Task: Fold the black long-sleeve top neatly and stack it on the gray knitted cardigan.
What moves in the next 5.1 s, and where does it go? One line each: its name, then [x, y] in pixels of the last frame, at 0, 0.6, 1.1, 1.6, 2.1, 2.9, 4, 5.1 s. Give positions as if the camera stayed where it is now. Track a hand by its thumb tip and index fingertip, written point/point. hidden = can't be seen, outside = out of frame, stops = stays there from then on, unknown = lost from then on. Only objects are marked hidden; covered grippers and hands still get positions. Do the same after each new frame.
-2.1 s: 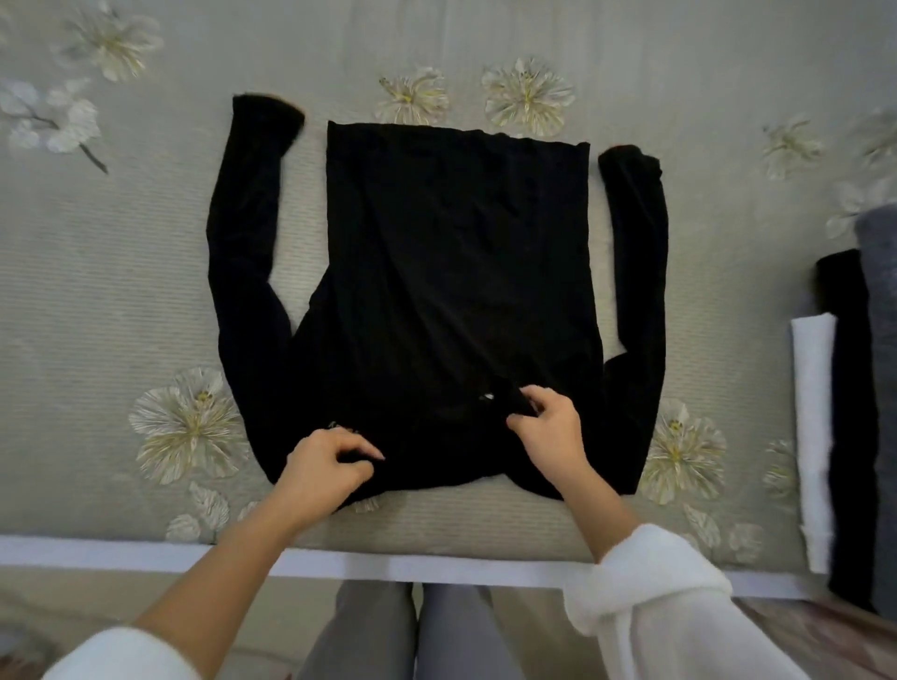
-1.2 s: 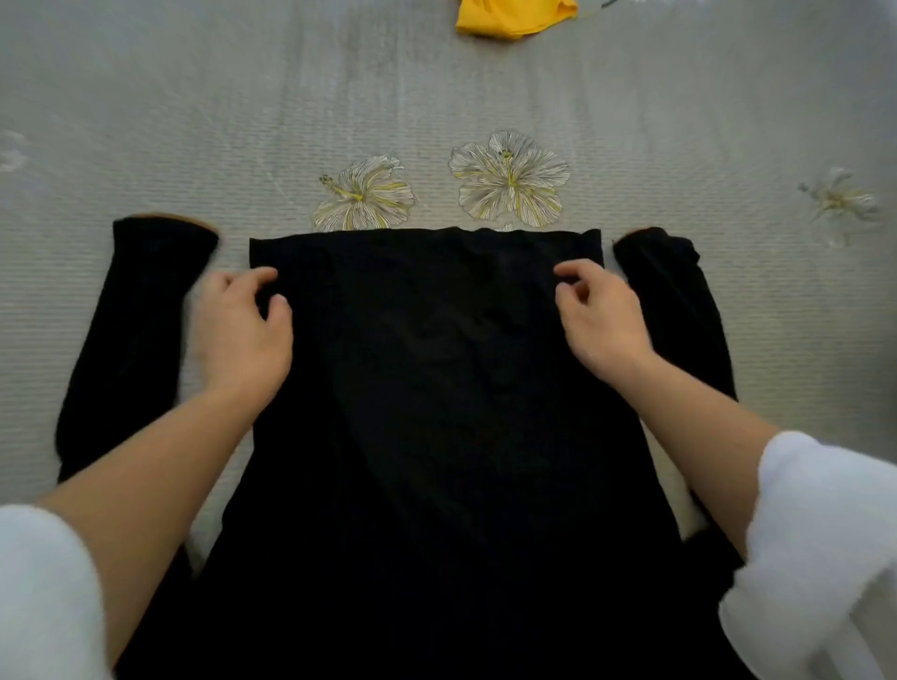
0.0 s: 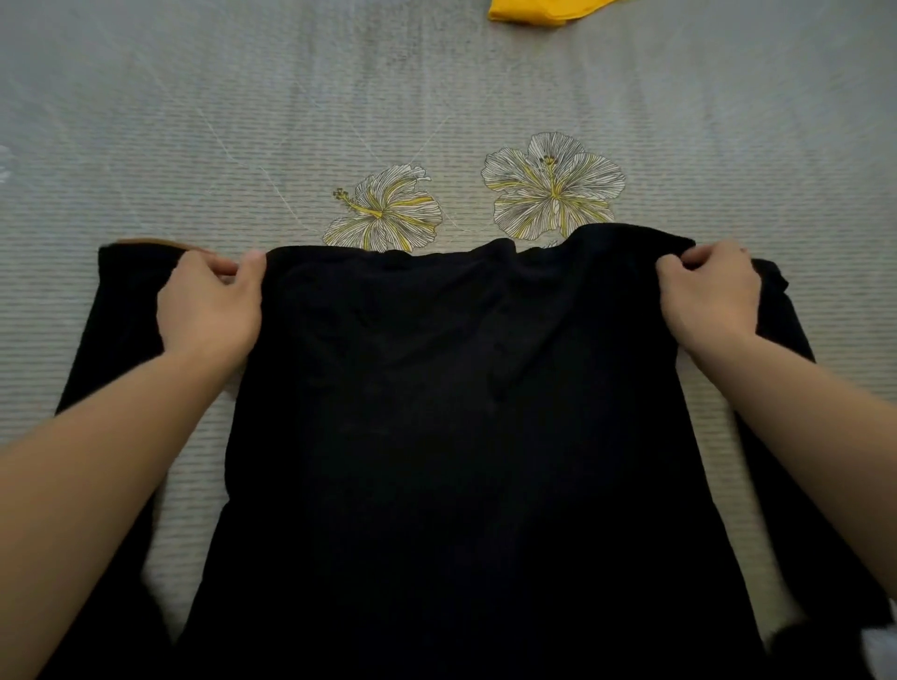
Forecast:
black long-sleeve top: [469, 484] [450, 461] [454, 463] [441, 516] [441, 516] [517, 582] [455, 542] [440, 560]
left hand: [259, 246]/[241, 271] [201, 227]/[188, 197] [334, 262]/[297, 189] [376, 513]/[347, 437] outside/[465, 594] outside/[674, 620] outside [239, 386]/[252, 376]
right hand: [671, 256]/[676, 259] [647, 245]/[645, 272] [587, 276]/[628, 226] [598, 528]/[632, 450] outside/[782, 613] outside [682, 673]/[643, 552] [511, 642]/[554, 511]

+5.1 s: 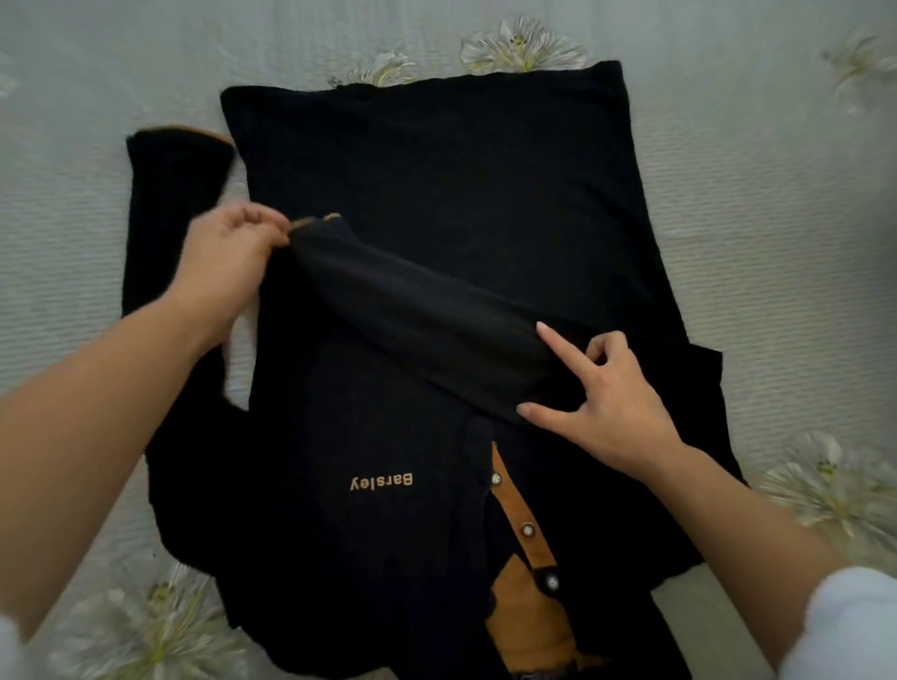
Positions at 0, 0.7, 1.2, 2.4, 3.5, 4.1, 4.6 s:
black long-sleeve top: [462, 351] [448, 346] [457, 340] [343, 441] [474, 355] [473, 342] [469, 344]
left hand: [284, 232]/[296, 220] [322, 165]/[309, 138] [168, 285]/[116, 240] outside [324, 601]/[315, 532] [325, 550]/[340, 448] [332, 564]/[314, 448]
right hand: [521, 404]/[546, 314] [553, 309]/[567, 291] [415, 373]/[428, 308] [293, 466]/[287, 416] [539, 279]/[560, 272] [574, 242]/[594, 182] [643, 189]/[628, 175]

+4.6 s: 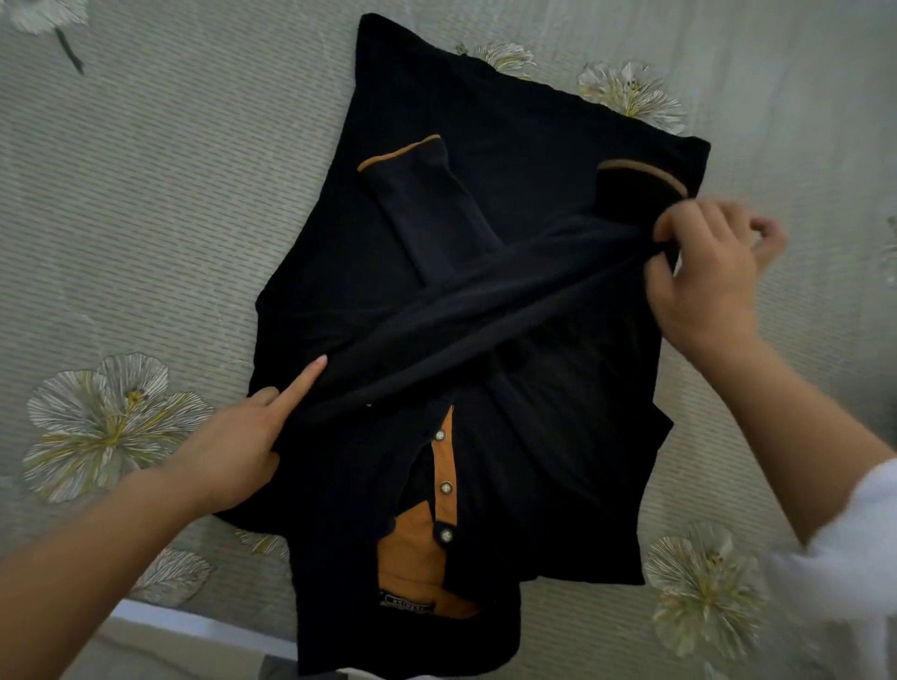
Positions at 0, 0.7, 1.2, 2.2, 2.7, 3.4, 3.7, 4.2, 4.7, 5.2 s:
black long-sleeve top: [469, 322] [470, 324] [470, 324] [417, 495] [445, 395] [441, 398] [432, 389] [438, 394] [434, 385] [363, 379]
left hand: [278, 440]/[308, 339] [240, 490]/[311, 411] [248, 588]/[315, 505] outside [363, 302]/[344, 307] [377, 375]/[358, 321] [484, 517]/[495, 456] [549, 586]/[561, 502] [593, 575]/[588, 500] [334, 479]/[350, 436]
right hand: [667, 254]/[661, 237] [541, 377]/[566, 318] [501, 648]/[491, 565] outside [600, 388]/[609, 382] [625, 399]/[636, 379] [561, 310]/[572, 311] [614, 396]/[622, 353] [610, 399]/[653, 382] [452, 296]/[484, 248]

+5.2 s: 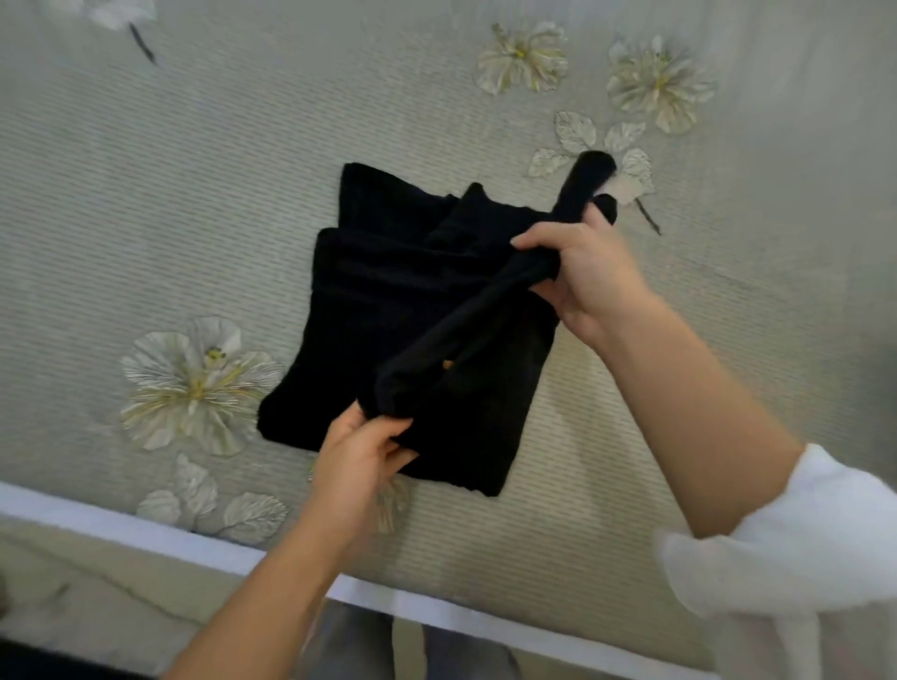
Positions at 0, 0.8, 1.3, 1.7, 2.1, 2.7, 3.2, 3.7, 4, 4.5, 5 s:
black long-sleeve top: [428, 329] [397, 317] [389, 378] [389, 378] [391, 392] [490, 516] outside outside outside outside outside
left hand: [408, 417]/[420, 378] [326, 370]/[311, 351] [345, 414]/[311, 357] [345, 414]/[302, 364] [275, 422]/[227, 411] [345, 467]/[345, 396] outside outside outside outside outside
right hand: [512, 247]/[535, 207] [505, 301]/[514, 299] [419, 401]/[426, 357] [493, 324]/[500, 282] [502, 333]/[527, 348] [633, 541]/[625, 500] outside outside outside outside outside

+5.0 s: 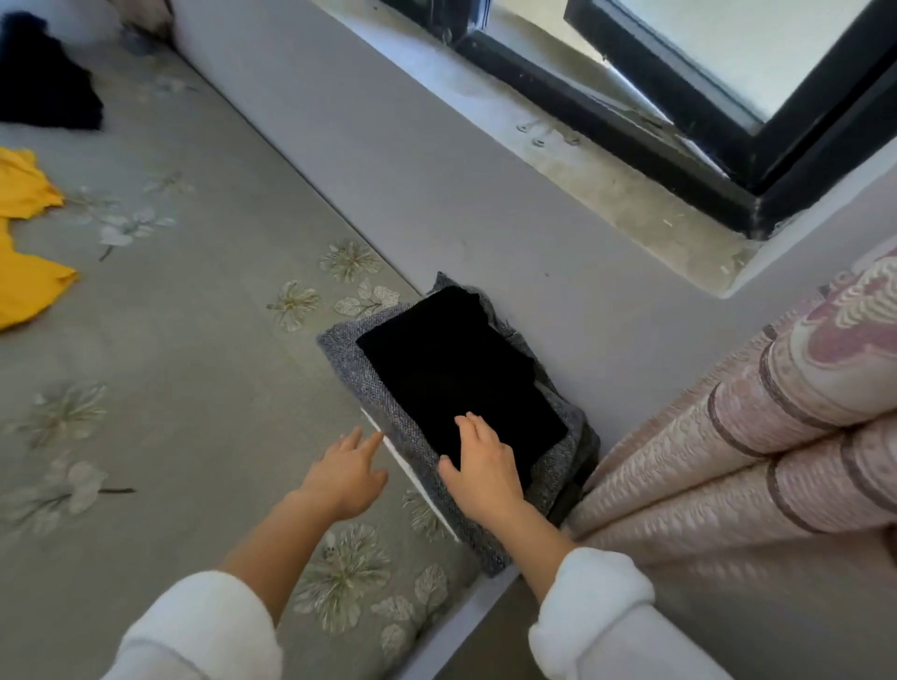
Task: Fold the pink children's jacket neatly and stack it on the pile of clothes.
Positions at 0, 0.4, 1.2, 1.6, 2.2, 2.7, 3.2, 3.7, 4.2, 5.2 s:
left hand: [387, 465]/[380, 423] outside/[152, 638] unknown
right hand: [442, 450]/[458, 410] [258, 640]/[278, 562] unknown

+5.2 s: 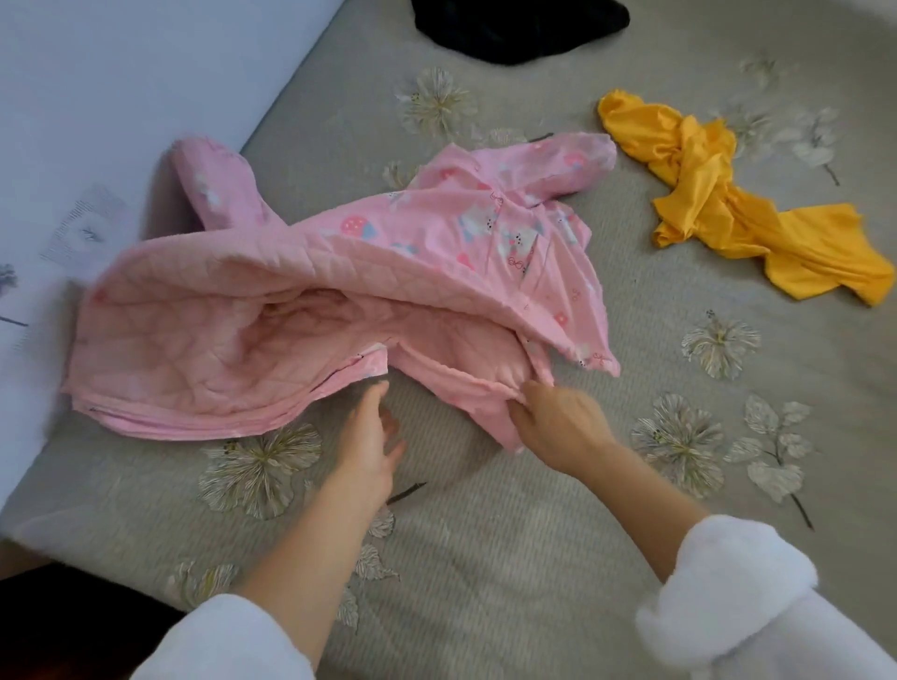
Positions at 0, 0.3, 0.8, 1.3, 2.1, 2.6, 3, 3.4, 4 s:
pink hooded children's jacket: [378, 294] [447, 388] [591, 504] [627, 484] [625, 409] [682, 502] [676, 457] [640, 446] [646, 450]
left hand: [389, 385]/[388, 397] [440, 421]/[440, 422] [537, 582]/[530, 548] [535, 546]/[528, 545] [527, 464]/[499, 455] [570, 565]/[535, 522] [695, 579]/[685, 507] [573, 403]/[502, 382] [588, 391]/[540, 376]
right hand: [512, 396]/[528, 402] [622, 521]/[663, 457] [753, 659]/[820, 631] [892, 460]/[867, 454] [866, 454]/[887, 448] outside [721, 566]/[695, 536] [781, 499]/[799, 486] [698, 491]/[730, 435]

